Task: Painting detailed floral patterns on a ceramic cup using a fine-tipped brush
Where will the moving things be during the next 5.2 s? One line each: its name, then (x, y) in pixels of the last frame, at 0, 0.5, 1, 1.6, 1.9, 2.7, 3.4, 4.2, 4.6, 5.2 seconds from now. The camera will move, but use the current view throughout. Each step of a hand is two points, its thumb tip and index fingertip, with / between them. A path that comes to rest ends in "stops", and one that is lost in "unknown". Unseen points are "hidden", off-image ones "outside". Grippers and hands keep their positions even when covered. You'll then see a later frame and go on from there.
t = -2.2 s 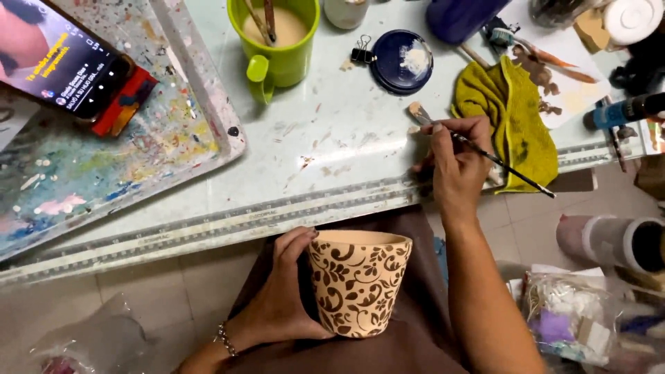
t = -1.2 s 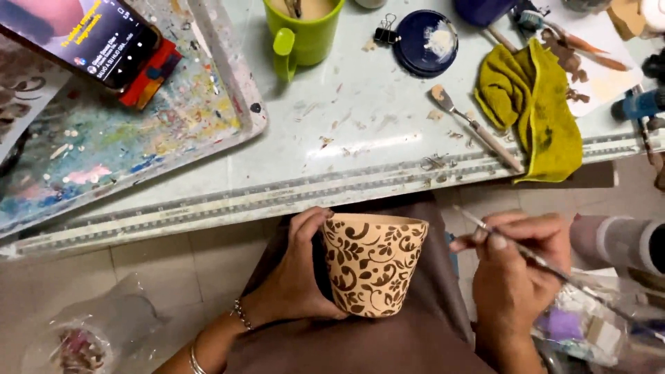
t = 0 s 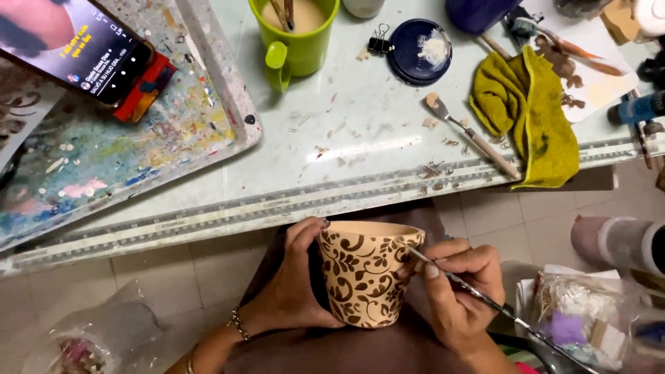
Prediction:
thin black fine-tipped paintbrush: (502, 310) (499, 307) (502, 307) (499, 307) (501, 313) (559, 240) outside (532, 127) (516, 130) (509, 158)
right hand: (432, 268)/(444, 272) (431, 267)/(442, 271) (433, 266)/(446, 275) (433, 268)/(443, 275) (432, 270)/(444, 279) (498, 197)/(506, 194) outside (491, 107)/(488, 108) (477, 109)/(475, 110) (469, 140)/(466, 140)

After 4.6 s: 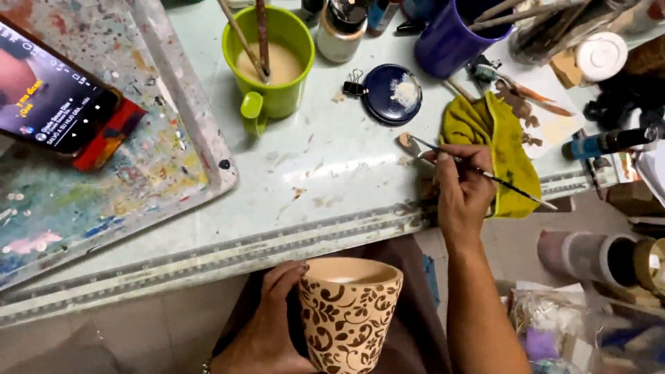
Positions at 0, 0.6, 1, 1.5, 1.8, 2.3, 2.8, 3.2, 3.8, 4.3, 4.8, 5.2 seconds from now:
thin black fine-tipped paintbrush: (482, 173) (477, 200) (470, 204) (468, 207) (470, 207) (493, 218) (485, 343) (475, 342) (479, 346) (482, 347) (489, 344) (493, 342)
right hand: (446, 153)/(444, 153) (440, 183)/(436, 181) (430, 185)/(426, 183) (432, 187)/(426, 186) (433, 188)/(428, 186) (448, 193)/(440, 188) (423, 322)/(434, 321) (411, 316)/(426, 318) (412, 317)/(422, 322) (412, 317)/(426, 324) (423, 314)/(430, 318) (423, 310)/(430, 314)

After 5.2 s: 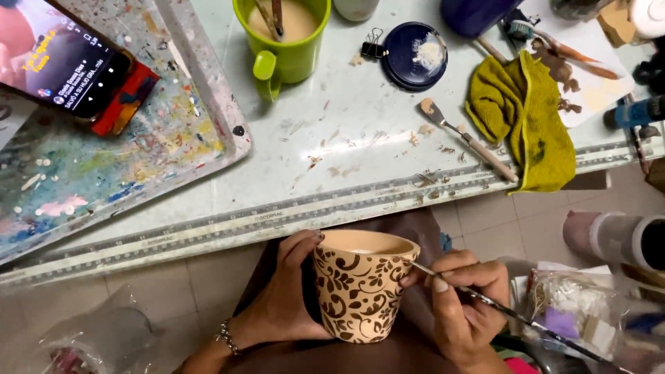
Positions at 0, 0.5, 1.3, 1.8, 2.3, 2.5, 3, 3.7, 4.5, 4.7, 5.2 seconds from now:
thin black fine-tipped paintbrush: (515, 316) (516, 317) (532, 302) (537, 304) (539, 307) (540, 310) (531, 206) (519, 154) (554, 205) (536, 297) (526, 321)
left hand: (348, 336)/(317, 238) (347, 338)/(317, 238) (349, 333)/(314, 240) (350, 332)/(313, 240) (349, 334)/(315, 240) (347, 334)/(315, 237) (342, 346)/(315, 239) (331, 345)/(304, 240) stops
right hand: (442, 282)/(449, 286) (438, 284)/(446, 292) (452, 276)/(461, 279) (452, 276)/(461, 278) (452, 277)/(461, 281) (453, 278)/(462, 283) (473, 172)/(477, 173) (464, 128)/(466, 131) (483, 171)/(489, 173) (455, 276)/(469, 277) (436, 287)/(451, 290)

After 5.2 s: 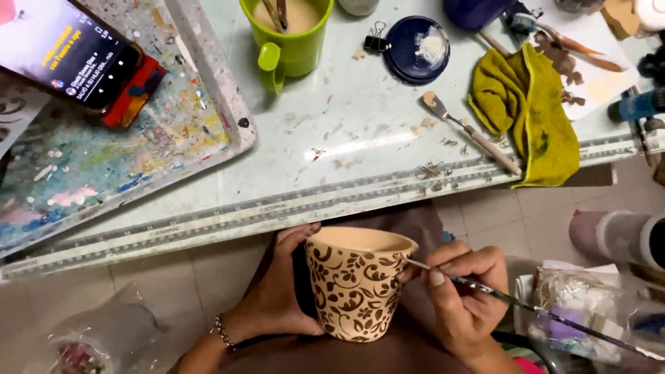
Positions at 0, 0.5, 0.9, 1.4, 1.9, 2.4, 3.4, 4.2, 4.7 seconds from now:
thin black fine-tipped paintbrush: (526, 305) (526, 309) (527, 310) (530, 312) (531, 312) (533, 310) (542, 309) (538, 308) (572, 268)
right hand: (437, 274)/(452, 277) (435, 273)/(447, 278) (434, 273)/(446, 278) (436, 276)/(449, 281) (434, 278)/(443, 283) (437, 274)/(447, 280) (451, 275)/(461, 278) (443, 274)/(454, 281) (498, 224)/(507, 225)

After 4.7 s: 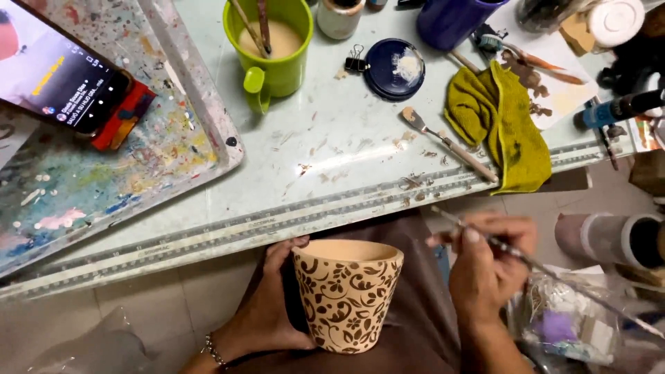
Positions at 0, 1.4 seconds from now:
thin black fine-tipped paintbrush: (542, 268) (516, 171)
right hand: (474, 229)/(483, 230) (454, 143)/(460, 148)

